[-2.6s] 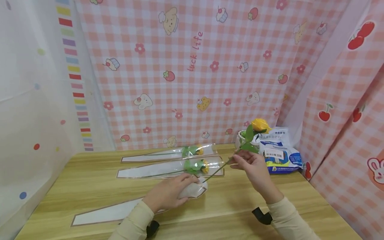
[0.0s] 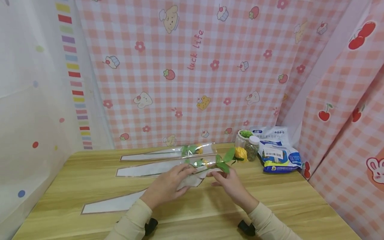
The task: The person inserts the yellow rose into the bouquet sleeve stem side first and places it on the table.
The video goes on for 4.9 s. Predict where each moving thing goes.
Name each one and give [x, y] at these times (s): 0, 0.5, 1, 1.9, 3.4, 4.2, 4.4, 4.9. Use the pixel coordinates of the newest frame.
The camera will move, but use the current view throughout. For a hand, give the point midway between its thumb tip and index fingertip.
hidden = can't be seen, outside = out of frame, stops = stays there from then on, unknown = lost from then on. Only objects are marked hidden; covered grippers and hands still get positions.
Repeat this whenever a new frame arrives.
yellow rose with leafy stem: [224, 164] [221, 162] [220, 163] [217, 163] [209, 170] [207, 172] [205, 171] [200, 174]
right hand: [208, 166] [207, 168] [206, 169] [236, 158] [231, 156] [227, 156] [227, 157] [221, 164]

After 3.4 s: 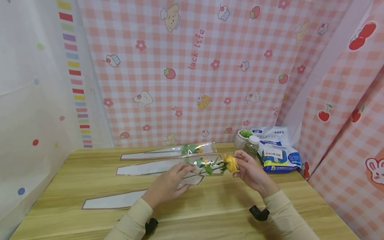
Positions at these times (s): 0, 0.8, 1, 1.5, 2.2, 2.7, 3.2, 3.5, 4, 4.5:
yellow rose with leafy stem: [209, 169] [207, 171] [205, 171] [200, 173] [198, 173] [195, 174] [193, 176] [192, 176] stops
right hand: [231, 156] [227, 156] [227, 156] [221, 164] [217, 165] [214, 166] [212, 168] [210, 168] [208, 169] [205, 171]

